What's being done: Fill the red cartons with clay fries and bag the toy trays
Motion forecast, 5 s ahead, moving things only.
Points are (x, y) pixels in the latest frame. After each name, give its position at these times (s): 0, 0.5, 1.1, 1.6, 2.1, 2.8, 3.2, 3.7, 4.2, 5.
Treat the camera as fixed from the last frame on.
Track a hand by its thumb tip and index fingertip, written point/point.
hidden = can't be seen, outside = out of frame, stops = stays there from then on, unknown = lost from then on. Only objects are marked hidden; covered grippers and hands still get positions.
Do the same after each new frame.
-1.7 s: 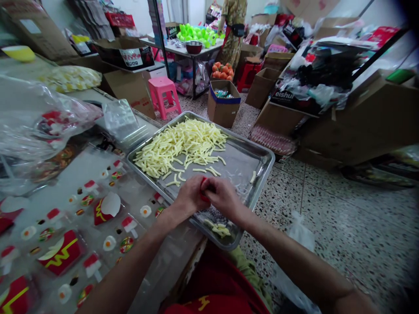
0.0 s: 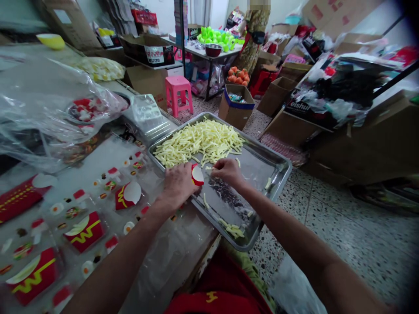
red fry carton with yellow W: (197, 175) (183, 174) (147, 170) (152, 183) hidden hidden (153, 177) stops
red fry carton with yellow W: (128, 195) (128, 195) (128, 195) (125, 201) (146, 190) (176, 173) (195, 174) (217, 183) (208, 178) (191, 168)
left hand: (200, 184)/(193, 170) (191, 181)/(182, 172) (140, 191)/(126, 168) (132, 206)/(129, 187) unknown
right hand: (212, 172)/(210, 171) (184, 177)/(182, 174) (148, 172)/(150, 172) (148, 175)/(146, 174) (146, 180)/(146, 179) (232, 168)/(231, 162) (224, 173)/(225, 174) (222, 180)/(219, 179) (222, 171)/(216, 163) (234, 166)/(232, 164)

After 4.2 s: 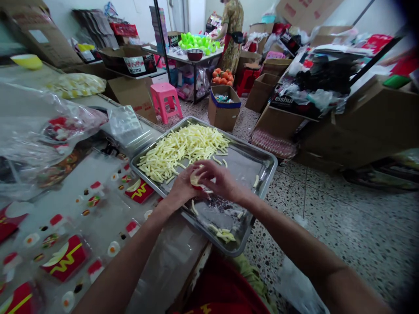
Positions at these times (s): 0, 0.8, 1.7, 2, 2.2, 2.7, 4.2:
red fry carton with yellow W: (192, 186) (170, 178) (160, 207) (167, 205) (168, 196) (162, 185) (77, 219)
right hand: (205, 177)/(198, 169) (221, 169)/(219, 167) (191, 199)/(190, 198) (176, 198)/(172, 202) (176, 200)/(171, 195) (198, 168)/(200, 166) (123, 200)/(123, 192)

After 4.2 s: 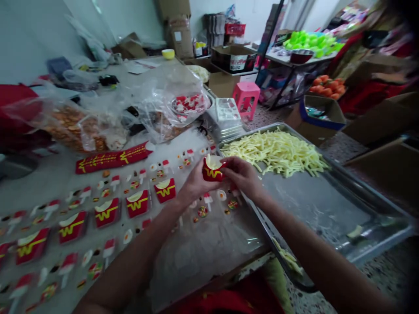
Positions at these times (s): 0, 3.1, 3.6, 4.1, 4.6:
red fry carton with yellow W: (212, 169) (165, 187) stops
stack of nested red cartons: (134, 154) (141, 139) (192, 163) (204, 164) (206, 166)
left hand: (220, 183)/(208, 157) (144, 149)/(142, 122) (208, 173)/(213, 150) (239, 180)/(249, 157) (247, 167)/(247, 141)
right hand: (221, 171)/(220, 165) (205, 159)/(202, 158) (210, 164)/(207, 167) (242, 174)/(238, 175) (288, 175)/(284, 165)

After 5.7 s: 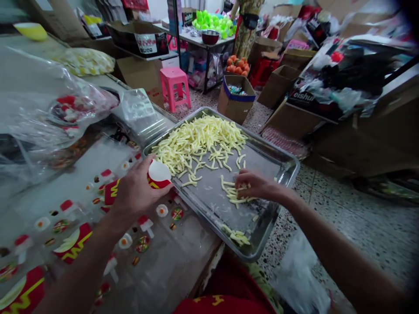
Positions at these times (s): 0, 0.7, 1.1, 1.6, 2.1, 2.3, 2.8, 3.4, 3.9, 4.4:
red fry carton with yellow W: (158, 174) (175, 172) (186, 170) (197, 173) (217, 174) (217, 190) (211, 198) (179, 182) (173, 183) (193, 165)
left hand: (171, 182)/(159, 156) (186, 179)/(174, 154) (194, 180)/(184, 151) (203, 182)/(194, 155) (223, 183)/(212, 161) (213, 193)/(216, 171) (212, 205)/(216, 179) (188, 188)/(178, 162) (179, 191)/(170, 163) (194, 165)/(190, 145)
right hand: (235, 195)/(234, 190) (229, 146)/(225, 144) (223, 159)/(214, 154) (220, 160)/(220, 161) (220, 165)/(223, 168) (220, 188)/(219, 191) (214, 203)/(210, 204) (212, 166)/(212, 167) (197, 169)/(198, 171) (195, 159)/(194, 163)

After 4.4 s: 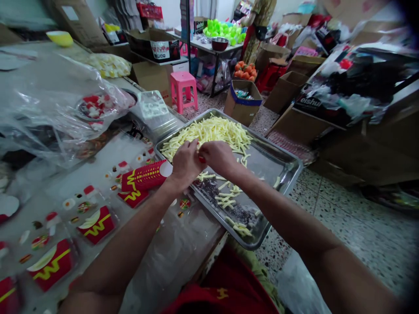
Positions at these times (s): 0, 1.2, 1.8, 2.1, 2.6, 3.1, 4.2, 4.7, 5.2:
stack of nested red cartons: (145, 176) (145, 176) (145, 176) (145, 176) (145, 176) (145, 176) (145, 171) (159, 172) (162, 175)
red fry carton with yellow W: (202, 159) (181, 191) (162, 220) (185, 222) (199, 222) (201, 229) (200, 223) stops
red fry carton with yellow W: hidden hidden hidden hidden hidden hidden hidden (176, 164) (197, 168)
left hand: (203, 160)/(199, 141) (183, 196)/(178, 173) (177, 220)/(151, 195) (193, 224)/(169, 205) (197, 243)/(173, 206) (205, 246)/(178, 209) (167, 172)/(165, 156) (183, 175)/(173, 149) (204, 175)/(196, 151)
right hand: (203, 153)/(202, 157) (182, 192)/(174, 194) (162, 234)/(150, 230) (191, 239)/(179, 234) (204, 217)/(185, 220) (199, 225)/(192, 228) (164, 166)/(165, 163) (188, 160)/(185, 153) (253, 153)/(246, 154)

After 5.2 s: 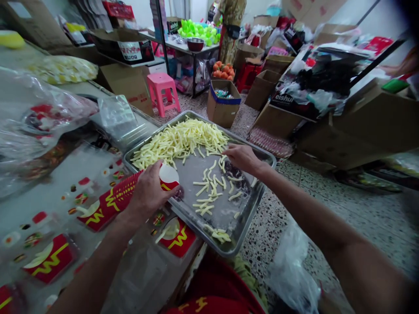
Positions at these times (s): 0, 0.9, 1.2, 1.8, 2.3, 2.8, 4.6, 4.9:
red fry carton with yellow W: (168, 178) (179, 176) (183, 179) (197, 165) (190, 167) (181, 179) (198, 181) (192, 177)
left hand: (177, 184)/(166, 160) (185, 182)/(177, 156) (188, 185)/(180, 161) (198, 174)/(195, 157) (196, 176)/(190, 153) (191, 188)/(182, 161) (201, 186)/(200, 165) (198, 186)/(195, 165)
right hand: (228, 154)/(222, 156) (223, 163)/(221, 166) (214, 170)/(211, 170) (203, 168)/(196, 171) (209, 173)/(202, 174) (218, 185)/(215, 187) unknown

